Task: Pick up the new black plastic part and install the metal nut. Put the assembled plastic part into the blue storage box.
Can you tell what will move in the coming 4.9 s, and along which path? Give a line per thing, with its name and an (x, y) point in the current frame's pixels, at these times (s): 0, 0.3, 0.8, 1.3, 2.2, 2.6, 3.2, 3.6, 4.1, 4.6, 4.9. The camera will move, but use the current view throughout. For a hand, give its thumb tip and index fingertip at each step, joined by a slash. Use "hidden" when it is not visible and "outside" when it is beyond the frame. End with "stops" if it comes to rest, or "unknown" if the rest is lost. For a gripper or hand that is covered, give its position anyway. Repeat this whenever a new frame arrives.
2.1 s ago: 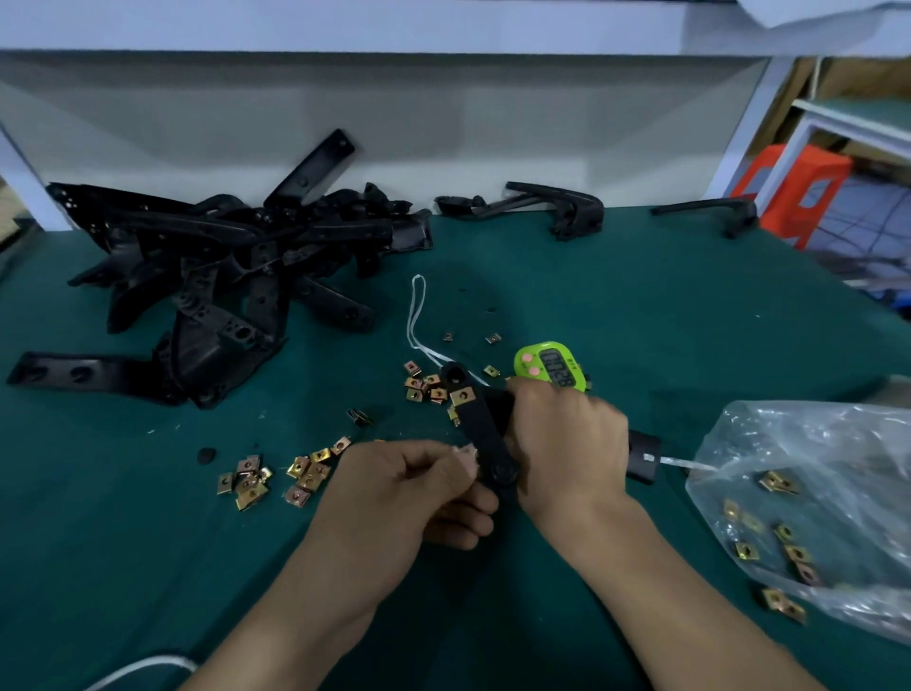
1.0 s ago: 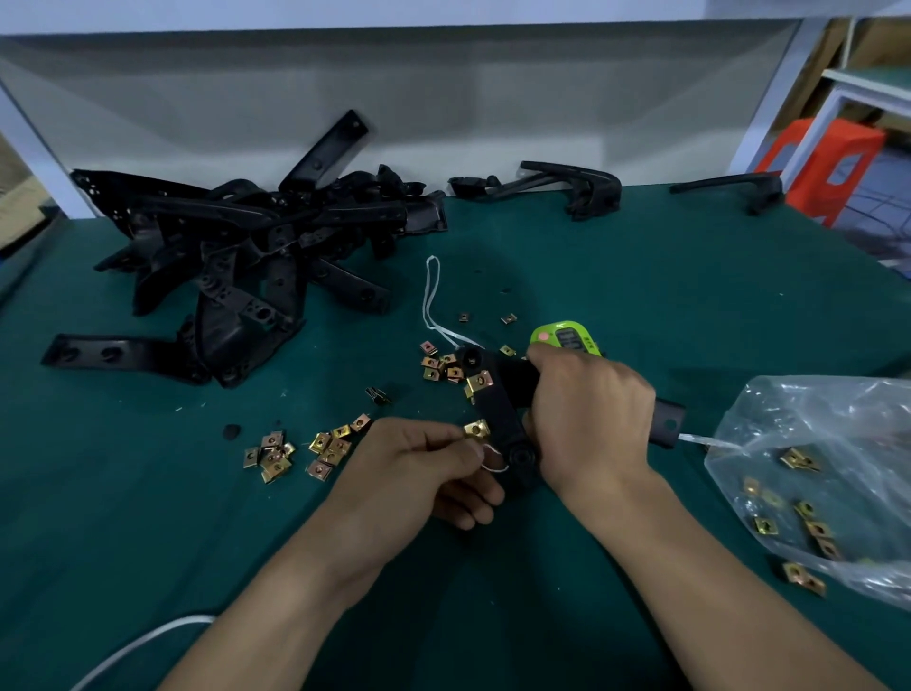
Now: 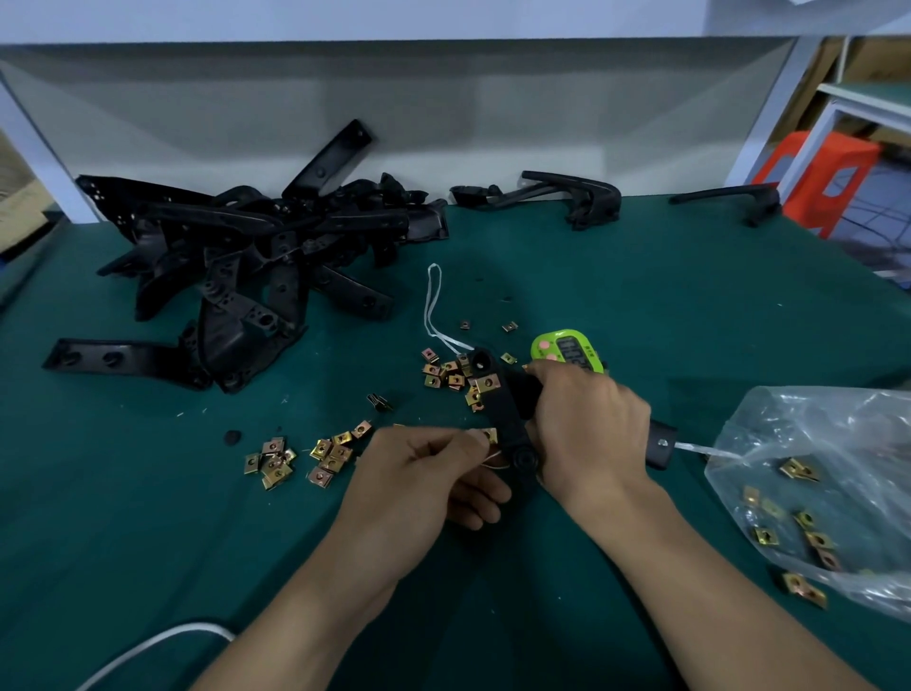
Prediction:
black plastic bracket: (520, 399) (516, 400) (522, 394) (524, 394) (490, 418) (500, 391) outside outside hidden hidden hidden
brass clip nut: (488, 436) (490, 434) (494, 432) (493, 437) (500, 452) hidden hidden hidden hidden hidden hidden
left hand: (481, 426)/(513, 460) (492, 430)/(526, 469) (492, 433)/(516, 478) (489, 439)/(511, 484) (504, 456)/(511, 512) (448, 398)/(477, 425) outside outside (753, 315)/(795, 292) (466, 379)/(468, 349) (376, 412)/(380, 394)
right hand: (549, 422)/(535, 395) (545, 426)/(533, 398) (563, 401)/(548, 391) (557, 425)/(534, 390) (511, 410)/(513, 417) (537, 440)/(512, 388) outside outside outside (656, 327)/(656, 326) (461, 296)/(472, 271)

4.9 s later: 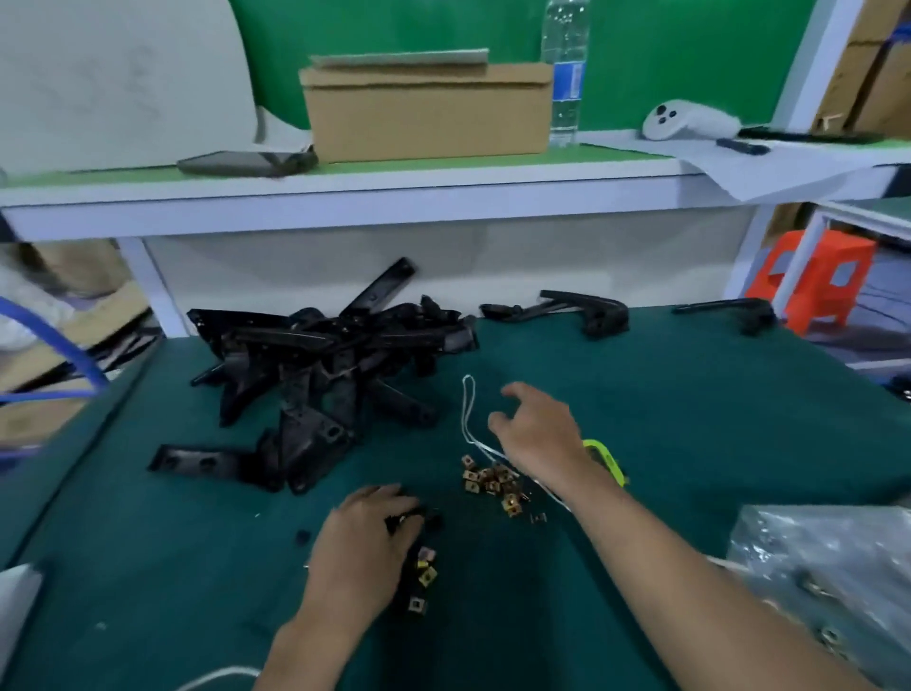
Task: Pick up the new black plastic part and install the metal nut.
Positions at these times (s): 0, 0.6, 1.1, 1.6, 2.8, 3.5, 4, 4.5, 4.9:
black plastic bracket: (401, 403) (390, 388) (514, 446) (566, 454) (524, 497) (518, 504) stops
brass clip nut: hidden hidden hidden hidden hidden (466, 495) (476, 500) (479, 512) (470, 505)
left hand: (421, 516)/(423, 498) (441, 510)/(449, 496) (416, 508)/(428, 490) (501, 538)/(483, 461) (470, 517)/(477, 509) (456, 494)/(466, 481) (473, 509)/(477, 492) (476, 520)/(476, 510) (469, 514)/(470, 493)
right hand: (492, 411)/(500, 387) (414, 412)/(405, 377) (491, 477)/(500, 494) (557, 493)/(561, 466) (527, 528)/(514, 506) (545, 526)/(534, 503) (552, 526)/(538, 497) (565, 524)/(540, 507) (548, 521)/(537, 501)

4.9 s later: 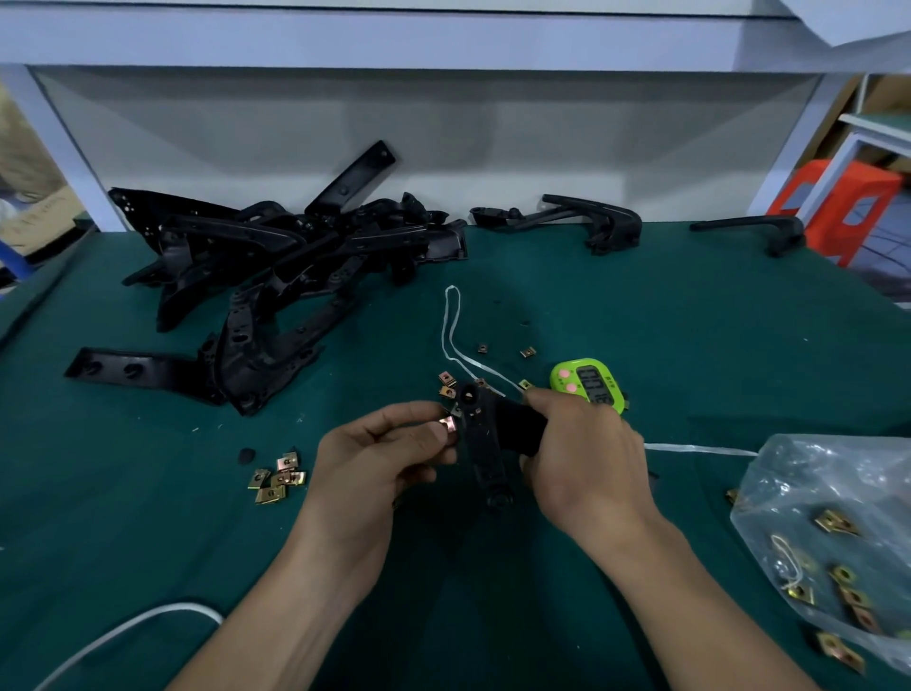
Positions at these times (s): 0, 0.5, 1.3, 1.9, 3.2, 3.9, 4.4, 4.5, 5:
black plastic bracket: (510, 427) (509, 430) (492, 459) (555, 394) (536, 408) (555, 400) (560, 400) (564, 398) (555, 400)
brass clip nut: (447, 425) (452, 428) (509, 377) (540, 349) (512, 364) (528, 374) (534, 372) (540, 368) (525, 376)
brass clip nut: hidden hidden hidden hidden hidden (514, 410) (520, 426) stops
left hand: (446, 435)/(448, 411) (453, 437)/(451, 422) (451, 446)/(451, 390) (489, 441)/(498, 425) (464, 420)/(487, 393) (509, 416)/(516, 399) (522, 438)/(524, 415) (517, 427)/(520, 412) (516, 405)/(520, 439)
right hand: (539, 447)/(528, 425) (546, 448)/(527, 427) (536, 460)/(498, 435) (559, 421)/(553, 398) (542, 431)/(538, 416) (574, 427)/(566, 399) (574, 425)/(571, 397) (573, 416)/(574, 391) (589, 433)/(580, 404)

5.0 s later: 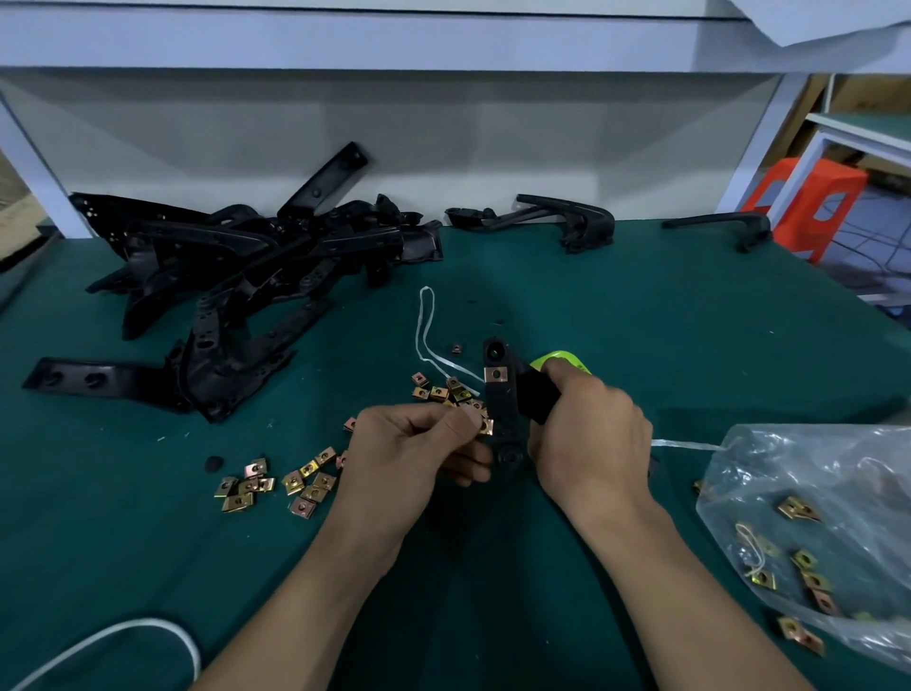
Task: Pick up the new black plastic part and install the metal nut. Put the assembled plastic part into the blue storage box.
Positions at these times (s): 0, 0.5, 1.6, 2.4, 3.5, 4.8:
black plastic bracket: (527, 398) (516, 399) (487, 395) outside hidden hidden
brass clip nut: (497, 375) (486, 376) (449, 375) outside hidden hidden
brass clip nut: (485, 426) (485, 428) (444, 422) hidden hidden hidden
left hand: (481, 403)/(487, 437) (466, 406)/(491, 434) (466, 418)/(463, 442) outside (719, 365)/(762, 353) (421, 440)/(412, 424)
right hand: (561, 429)/(550, 401) (562, 438)/(541, 405) (499, 415)/(516, 404) outside outside/(875, 394) (362, 274)/(338, 226)

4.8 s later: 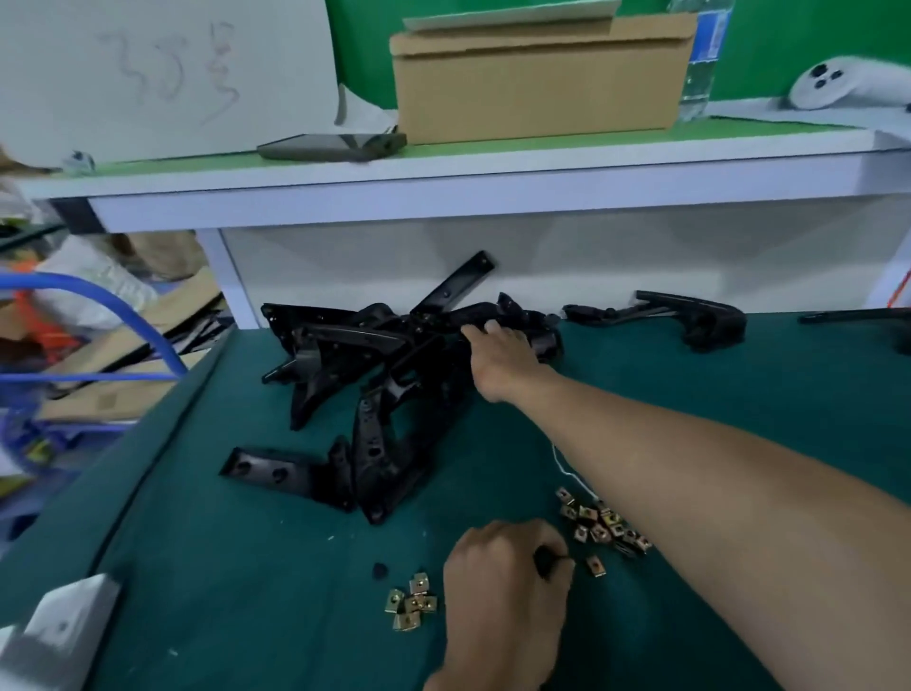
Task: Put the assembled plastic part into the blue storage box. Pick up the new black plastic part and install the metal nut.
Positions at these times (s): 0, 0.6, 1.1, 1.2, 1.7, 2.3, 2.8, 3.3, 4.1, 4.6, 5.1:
black plastic bracket: (477, 346) (678, 466) (684, 547) (685, 551) (685, 551) (688, 563) (682, 567) (685, 574) (679, 586) (704, 535) (718, 538)
brass clip nut: hidden hidden hidden hidden hidden (628, 566) (622, 565) (626, 576) (641, 521) (648, 495) (667, 480)
left hand: (578, 571)/(569, 553) (531, 507)/(552, 512) (594, 583)/(611, 585) (574, 559)/(585, 562) (592, 550)/(609, 534) (620, 572)/(623, 578) (620, 580)/(621, 551) (625, 589)/(624, 575) (623, 598)/(616, 583) (592, 557)/(611, 517) (597, 586)/(599, 601)
right hand: (491, 374)/(469, 328) (659, 516)/(687, 528) (694, 592)/(697, 549) (691, 594)/(702, 571) (702, 595)/(696, 541) (719, 608)/(693, 551) (716, 609)/(680, 544) (715, 614)/(679, 550) (755, 617)/(739, 611) (743, 598)/(720, 559) (737, 586)/(720, 551)

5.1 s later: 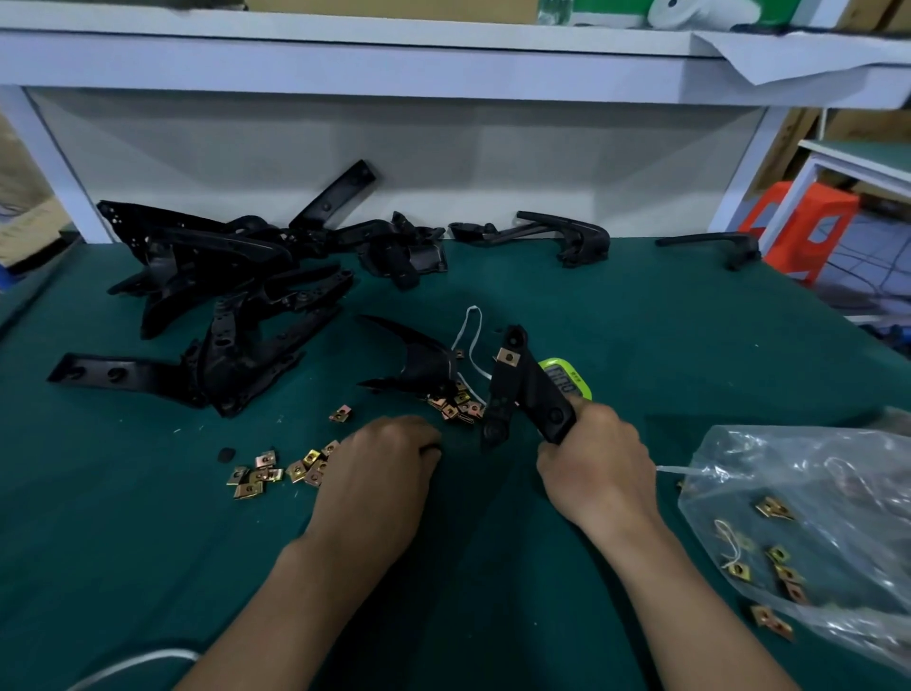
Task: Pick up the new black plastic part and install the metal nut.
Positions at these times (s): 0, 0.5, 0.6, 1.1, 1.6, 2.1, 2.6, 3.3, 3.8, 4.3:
black plastic bracket: (541, 399) (534, 402) (535, 402) (531, 405) (529, 407) (514, 418) (505, 416) (719, 457) outside hidden
brass clip nut: (508, 358) (497, 367) (496, 366) (489, 375) (485, 384) (467, 397) (454, 394) (684, 365) hidden hidden
brass clip nut: hidden hidden hidden (445, 418) (463, 437) (456, 441) (450, 444) (635, 405) hidden hidden
left hand: (435, 446)/(437, 459) (395, 390)/(408, 424) (404, 394)/(417, 416) (438, 428)/(447, 412) (452, 422)/(469, 460) (473, 433)/(475, 470) (487, 445)/(491, 423) (695, 399)/(673, 405) outside (901, 378)/outside
right hand: (555, 438)/(546, 414) (556, 445)/(540, 413) (555, 446)/(538, 416) (555, 450)/(537, 417) (542, 447)/(530, 403) (550, 455)/(535, 425) (535, 457)/(526, 436) (662, 517)/(698, 523) outside outside

